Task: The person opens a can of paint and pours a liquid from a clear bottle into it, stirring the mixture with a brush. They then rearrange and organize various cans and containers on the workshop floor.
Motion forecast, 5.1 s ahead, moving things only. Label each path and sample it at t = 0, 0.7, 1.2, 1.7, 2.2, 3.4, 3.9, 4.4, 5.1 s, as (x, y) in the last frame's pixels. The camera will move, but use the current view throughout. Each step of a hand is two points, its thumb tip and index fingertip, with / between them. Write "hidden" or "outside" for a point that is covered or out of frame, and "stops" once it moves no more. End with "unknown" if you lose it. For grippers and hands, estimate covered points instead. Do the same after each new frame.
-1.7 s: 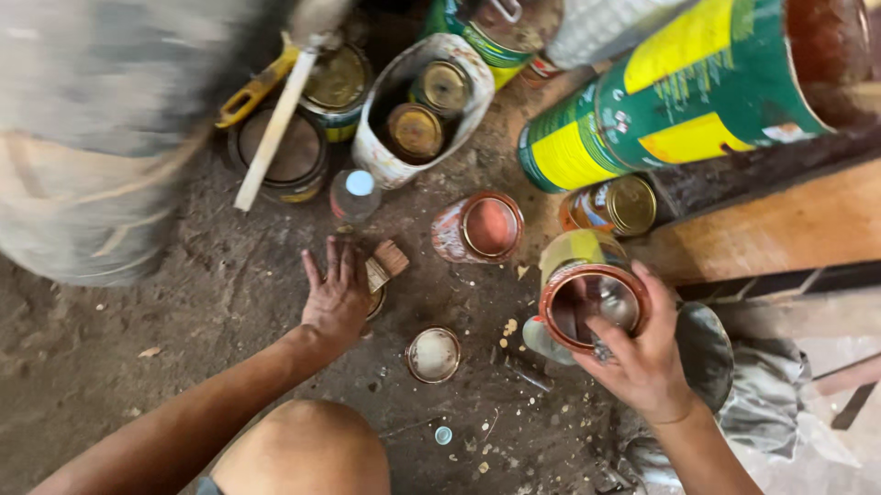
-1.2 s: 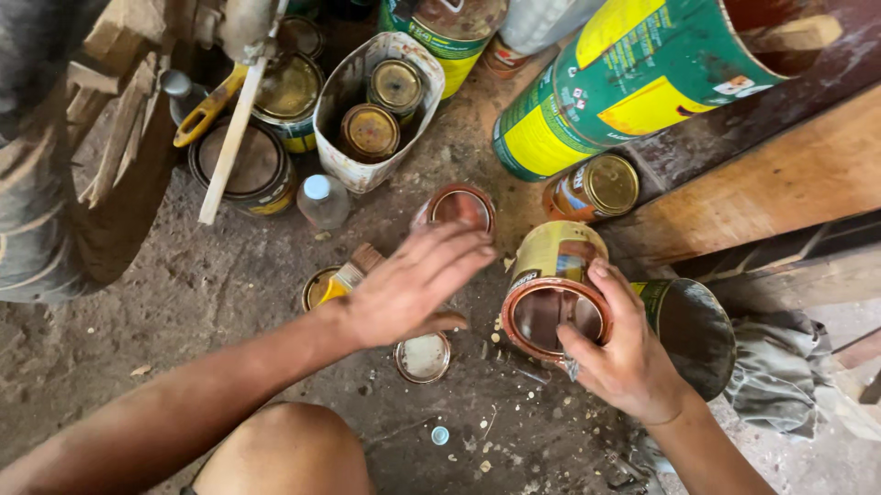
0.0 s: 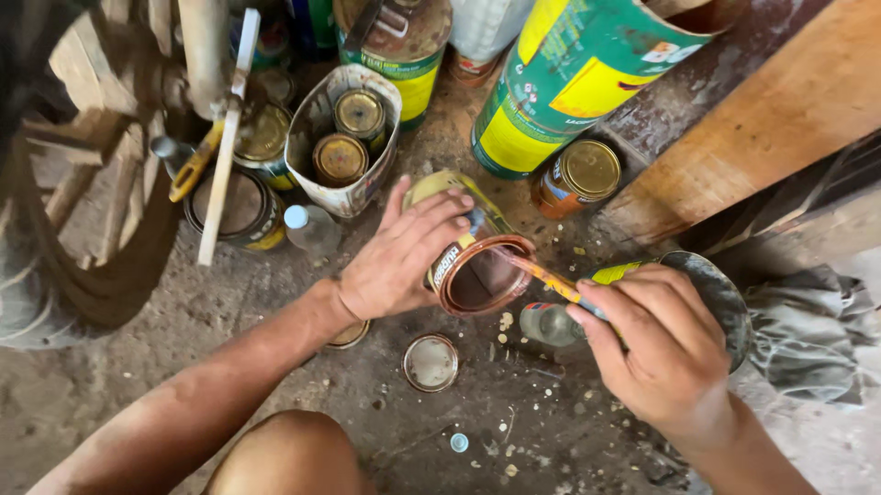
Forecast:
yellow-labelled paint can with red-brown rim: (468, 247) (420, 182) (425, 166) (428, 165) (423, 180) (546, 215) (514, 195) (509, 201) (494, 161)
thin paintbrush with stained orange handle: (557, 285) (533, 222) (510, 223) (510, 220) (499, 227) (606, 229) (599, 220) (604, 219) (472, 236)
left hand: (451, 302)/(466, 223) (415, 201)/(464, 161) (446, 198)/(469, 176) (461, 194)/(475, 173) (419, 205)/(461, 153) (501, 247)/(546, 174) (482, 242)/(507, 145) (483, 248)/(496, 141) (485, 226)/(464, 99)
right hand: (572, 304)/(589, 281) (554, 224)/(553, 224) (531, 223)/(529, 223) (537, 220)/(534, 220) (534, 222)/(532, 220) (623, 229)/(615, 228) (616, 222)/(612, 219) (623, 220)/(616, 220) (489, 243)/(483, 243)

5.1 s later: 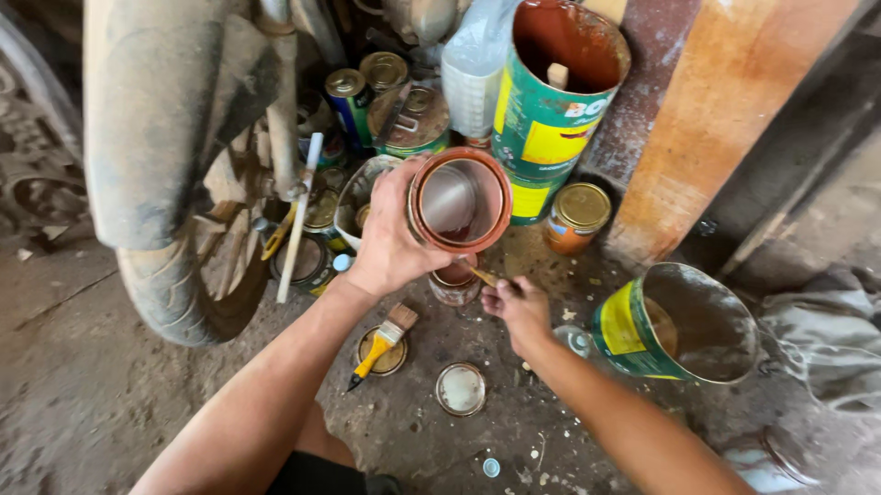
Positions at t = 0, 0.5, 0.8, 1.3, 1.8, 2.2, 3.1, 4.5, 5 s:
yellow-labelled paint can with red-brown rim: (457, 201) (523, 237) (549, 241) (561, 266) (600, 286) (616, 292) (615, 285) (612, 275) (605, 271)
thin paintbrush with stained orange handle: (485, 276) (476, 276) (471, 276) (463, 276) stops
large open green and yellow can with bare metal interior: (674, 326) (674, 326) (679, 321) (721, 329) (797, 327) (791, 322) (751, 294) (798, 235) (763, 265)
left hand: (463, 252)/(424, 162) (518, 286)/(495, 195) (547, 296)/(522, 208) (555, 315)/(543, 228) (589, 333)/(576, 245) (603, 340)/(593, 250) (606, 335)/(588, 243) (604, 327)/(579, 238) (606, 321)/(577, 243)
right hand: (501, 281)/(497, 283) (687, 355)/(714, 323) (690, 386)/(710, 371) (752, 396)/(769, 392) outside outside (868, 353)/(860, 342) (712, 328)/(734, 310) (762, 350)/(757, 330)

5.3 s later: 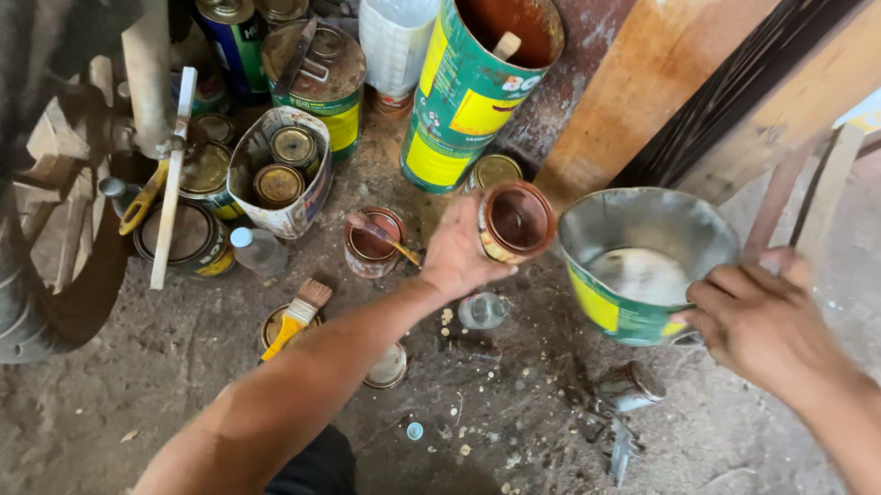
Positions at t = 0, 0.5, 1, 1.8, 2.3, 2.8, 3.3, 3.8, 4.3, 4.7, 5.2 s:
yellow-labelled paint can with red-brown rim: (515, 223) (517, 242) (541, 402) (533, 408) stops
large open green and yellow can with bare metal interior: (647, 267) (581, 283) (580, 310) stops
round metal can lid, gold with white underside: (385, 366) (385, 366) (385, 366) (380, 367) (432, 391) (545, 407) (535, 405) (536, 400) (595, 403) stops
left hand: (512, 269)/(484, 191) (517, 303)/(491, 203) (534, 445)/(525, 363) (359, 386)/(369, 342) (408, 434)/(413, 360) (511, 451)/(517, 387) (505, 449)/(507, 369) (506, 421)/(518, 361) (515, 354)/(532, 322) (519, 360)/(527, 316) (497, 357)/(510, 319)
right hand: (695, 320)/(691, 303) (600, 323)/(611, 321) (624, 406)/(646, 396) (572, 430)/(588, 402) (577, 420)/(593, 395) (543, 418)/(557, 395) (520, 417)/(539, 394) (521, 412)/(546, 399) (607, 463)/(663, 383) (495, 440)/(510, 374) (596, 422)/(600, 372)

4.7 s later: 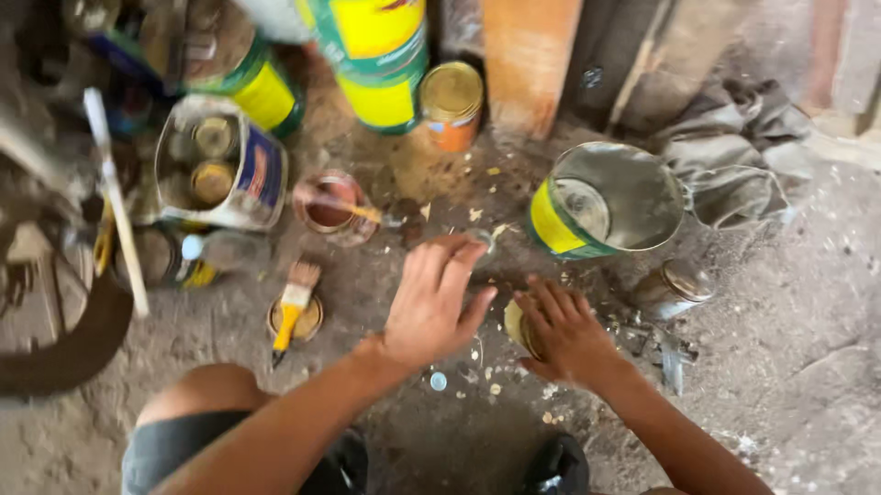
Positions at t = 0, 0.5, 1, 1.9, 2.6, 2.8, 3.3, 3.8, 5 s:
yellow-labelled paint can with red-brown rim: (523, 323) (523, 323) (523, 323) (559, 325) (467, 169) (483, 178) (459, 170) (479, 175) (486, 165)
round metal can lid, gold with white underside: (537, 327) (537, 327) (537, 327) (593, 331) (426, 155) (431, 164) (393, 151) (438, 158) (417, 121)
small orange can with gold lid: (452, 104) (452, 104) (452, 104) (452, 104) (452, 104) (452, 104) (452, 104) (452, 104) (472, 83)
left hand: (487, 291)/(478, 242) (472, 290)/(472, 246) (475, 294)/(475, 254) (386, 244)/(355, 180) (136, 54)/(116, 76) (146, 14)/(155, 46) (220, 41)/(231, 53) (233, 95)/(175, 68) (460, 121)/(485, 61)
right hand: (520, 361)/(525, 291) (599, 338)/(600, 280) (554, 321)/(554, 283) (580, 333)/(546, 279) (481, 213)/(465, 105) (494, 215)/(486, 114) (470, 202)/(464, 114) (500, 169)/(484, 118) (485, 205)/(503, 91)

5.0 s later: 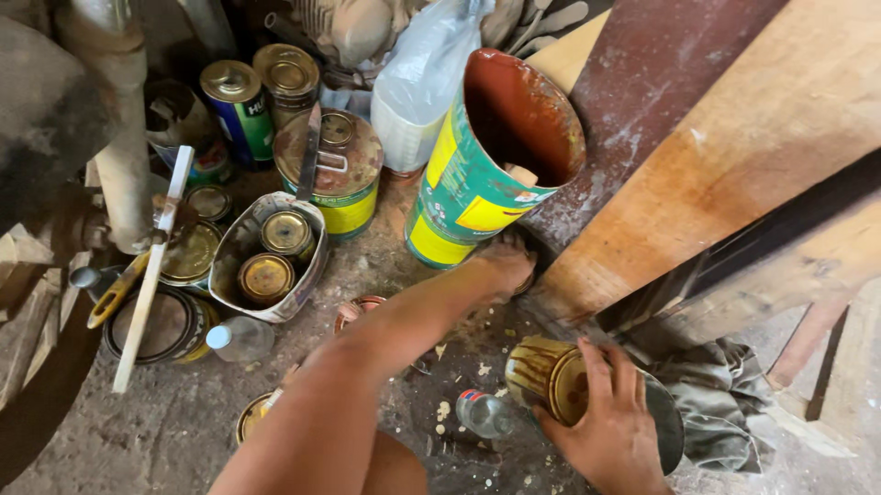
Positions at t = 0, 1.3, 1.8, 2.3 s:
yellow-labelled paint can with red-brown rim: (553, 380) (462, 336) (316, 239) (316, 231)
round metal can lid, gold with white underside: (577, 388) (489, 343) (345, 238) (343, 226)
small orange can with gold lid: (512, 264) (228, 125) (254, 143) (273, 147)
left hand: (494, 290)/(528, 252) (272, 146)/(201, 88) (291, 157)/(255, 127) (302, 154)/(260, 123)
right hand: (538, 408)/(586, 333) (460, 371)/(494, 285) (336, 281)/(354, 166) (334, 270)/(355, 162)

